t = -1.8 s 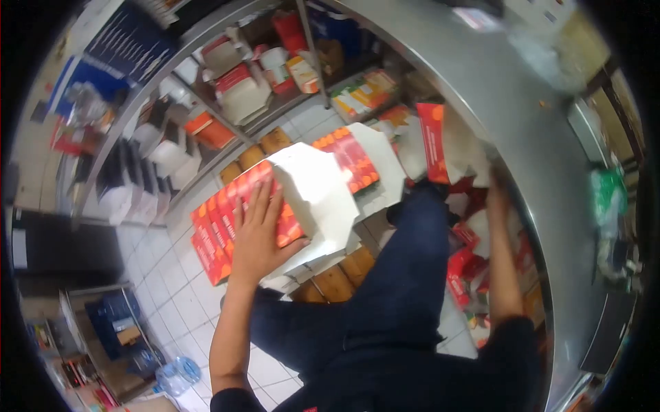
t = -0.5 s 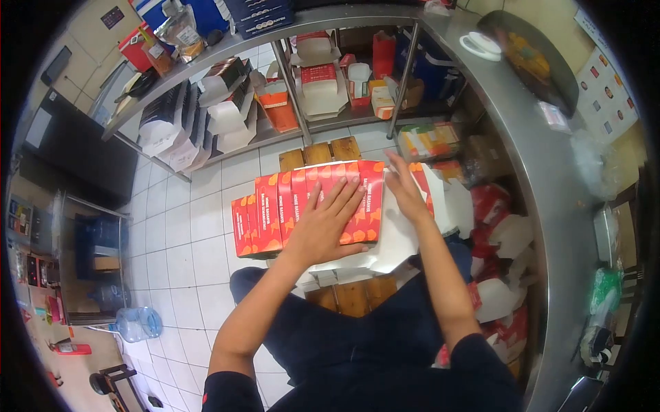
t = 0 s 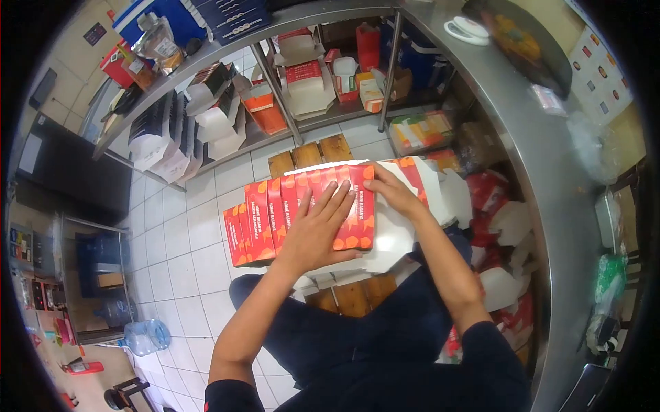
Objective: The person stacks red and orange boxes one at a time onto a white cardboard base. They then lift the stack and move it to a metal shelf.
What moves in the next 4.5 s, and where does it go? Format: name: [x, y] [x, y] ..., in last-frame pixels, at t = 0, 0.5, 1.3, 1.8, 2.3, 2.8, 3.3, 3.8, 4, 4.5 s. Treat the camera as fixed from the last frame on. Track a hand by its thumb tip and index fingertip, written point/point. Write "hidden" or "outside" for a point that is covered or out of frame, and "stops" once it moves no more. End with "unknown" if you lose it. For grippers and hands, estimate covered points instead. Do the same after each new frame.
long stack of nested red and orange boxes: [284, 216] [293, 214] hidden hidden [315, 205] [299, 204] [272, 223] [254, 228] [255, 227] [250, 229]
red and orange box with white lid: [366, 208] [368, 205] [364, 208] [363, 210] [362, 209] [336, 207] [321, 217] [309, 219] [308, 215] [302, 213]
red and orange box with white lid: hidden hidden hidden hidden [479, 196] [453, 199] [492, 208] [480, 200] [384, 176] [356, 163]
right hand: [367, 183]/[356, 167] [371, 180]/[362, 166] [362, 186]/[351, 166] [360, 187]/[348, 171] [384, 166]/[393, 146] [460, 212]/[464, 206] [511, 228]/[519, 222] [479, 217]/[479, 199] [420, 190]/[419, 180] [328, 211]/[346, 183]

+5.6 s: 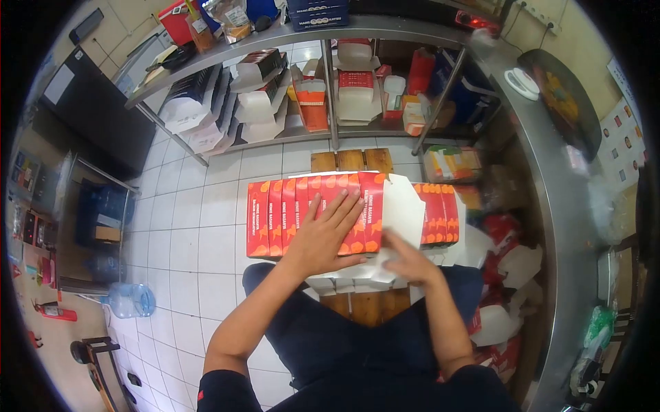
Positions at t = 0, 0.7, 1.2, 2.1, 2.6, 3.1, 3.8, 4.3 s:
long stack of nested red and orange boxes: [301, 215] [309, 213] [328, 216] [330, 212] [315, 218] [312, 217] [315, 214] [325, 215]
red and orange box with white lid: hidden hidden hidden [508, 219] [417, 194] [408, 198] [386, 212] [382, 218]
right hand: [381, 263]/[375, 235] [375, 194]/[366, 182] [358, 177]/[363, 163] [507, 260]/[513, 258] [451, 228]/[450, 217] [388, 237]/[383, 225] [388, 190]/[381, 171] [382, 194]/[380, 174]

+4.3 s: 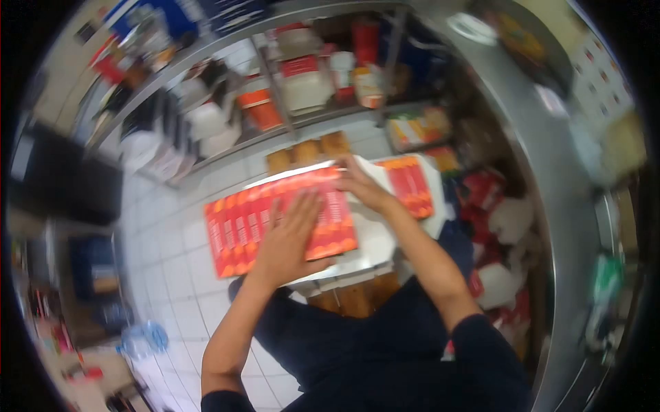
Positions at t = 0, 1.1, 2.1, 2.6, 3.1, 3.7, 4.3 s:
long stack of nested red and orange boxes: [275, 225] [310, 205] [289, 218] [279, 224] [292, 219] [318, 204] hidden
left hand: [332, 260]/[320, 199] [357, 251]/[341, 191] unknown
right hand: [335, 185]/[331, 163] [499, 206]/[504, 207] [380, 212]/[371, 209] [363, 179]/[350, 160] [360, 171]/[361, 154] [477, 198]/[482, 194] [482, 204]/[489, 194]

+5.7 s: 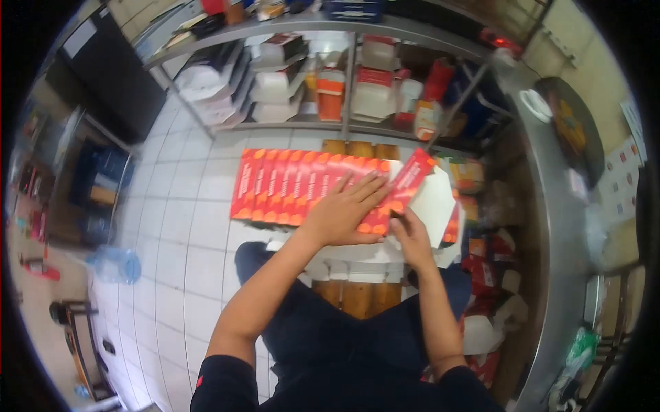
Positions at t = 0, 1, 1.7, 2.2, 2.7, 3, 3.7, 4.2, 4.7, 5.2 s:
long stack of nested red and orange boxes: [307, 191] [324, 186] [328, 186] [326, 183] [329, 184] [351, 193] [397, 207] [365, 186] [339, 183] [338, 181]
red and orange box with white lid: [418, 191] [400, 204] [398, 195] [398, 189] [387, 189] [391, 196] [415, 208] [404, 200] [400, 193] hidden
red and orange box with white lid: hidden hidden hidden hidden hidden hidden [457, 362] [488, 372] [451, 198] [404, 196]
left hand: [383, 237]/[388, 182] [383, 237]/[388, 177] [283, 214]/[253, 149] [272, 215]/[245, 175] [262, 213]/[242, 178] [314, 196]/[285, 147] [399, 240]/[417, 186] [384, 234]/[409, 179] [396, 235]/[403, 171] unknown
right hand: [392, 221]/[390, 211] [407, 179]/[398, 168] [411, 220]/[411, 192] [377, 229]/[378, 218] [366, 230]/[367, 214] [455, 245]/[464, 229] [457, 339]/[474, 344] [476, 366]/[479, 369] [448, 216]/[447, 203] [427, 186]/[437, 173]

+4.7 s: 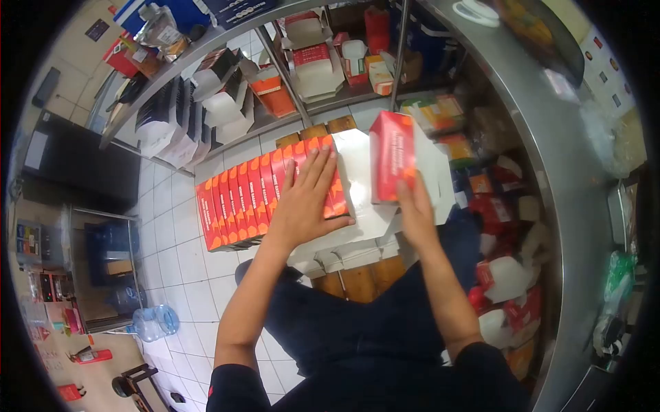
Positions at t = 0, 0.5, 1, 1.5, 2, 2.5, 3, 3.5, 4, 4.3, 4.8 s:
long stack of nested red and orange boxes: [270, 196] [271, 193] [272, 190] [303, 191] [330, 201] [328, 204] [283, 193] [271, 194] [276, 188] [280, 188] [332, 198]
red and orange box with white lid: [400, 160] [353, 174] [355, 176] [348, 184] [371, 185] [373, 185] [356, 178] hidden hidden hidden hidden
red and orange box with white lid: hidden hidden hidden hidden [486, 313] [498, 344] [483, 227] [370, 172] [366, 173] [366, 177] [374, 182]
right hand: [401, 182]/[401, 165] [371, 156]/[382, 134] [353, 153]/[345, 134] [325, 125]/[333, 117] [477, 299]/[485, 298] [486, 341]/[495, 338] [462, 282]/[485, 266] [370, 200]/[360, 189] [362, 142]/[356, 134] [359, 147]/[349, 132] [378, 137]/[387, 126]

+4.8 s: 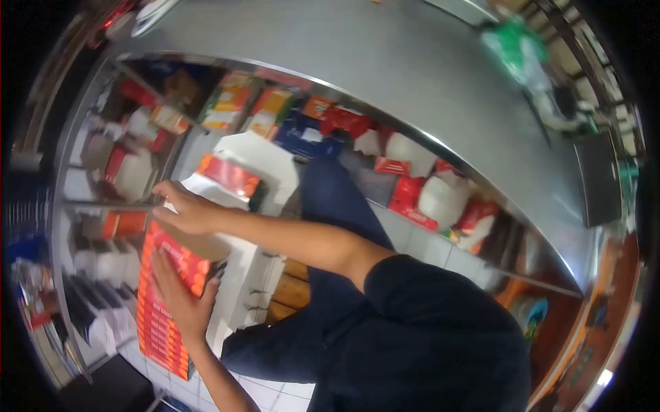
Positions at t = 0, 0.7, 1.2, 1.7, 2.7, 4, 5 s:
long stack of nested red and orange boxes: [173, 294] [177, 291] [170, 296] [155, 320] [157, 325] [157, 314] [180, 292]
red and orange box with white lid: [188, 245] [189, 250] [186, 257] [176, 265] hidden hidden hidden
red and orange box with white lid: [410, 154] [410, 154] [396, 142] [245, 201] [193, 234] [200, 232] [190, 248]
left hand: [218, 281]/[166, 248] [214, 288]/[158, 259] [213, 291]/[159, 262] [212, 288]/[149, 263] [214, 281]/[158, 255] [216, 278]/[159, 251] [220, 272]/[168, 240]
right hand: [157, 215]/[159, 192] [384, 146]/[393, 142] [422, 108]/[425, 101] [240, 168]/[217, 162] [166, 218]/[158, 190] [173, 233]/[160, 221] [381, 170]/[385, 162]

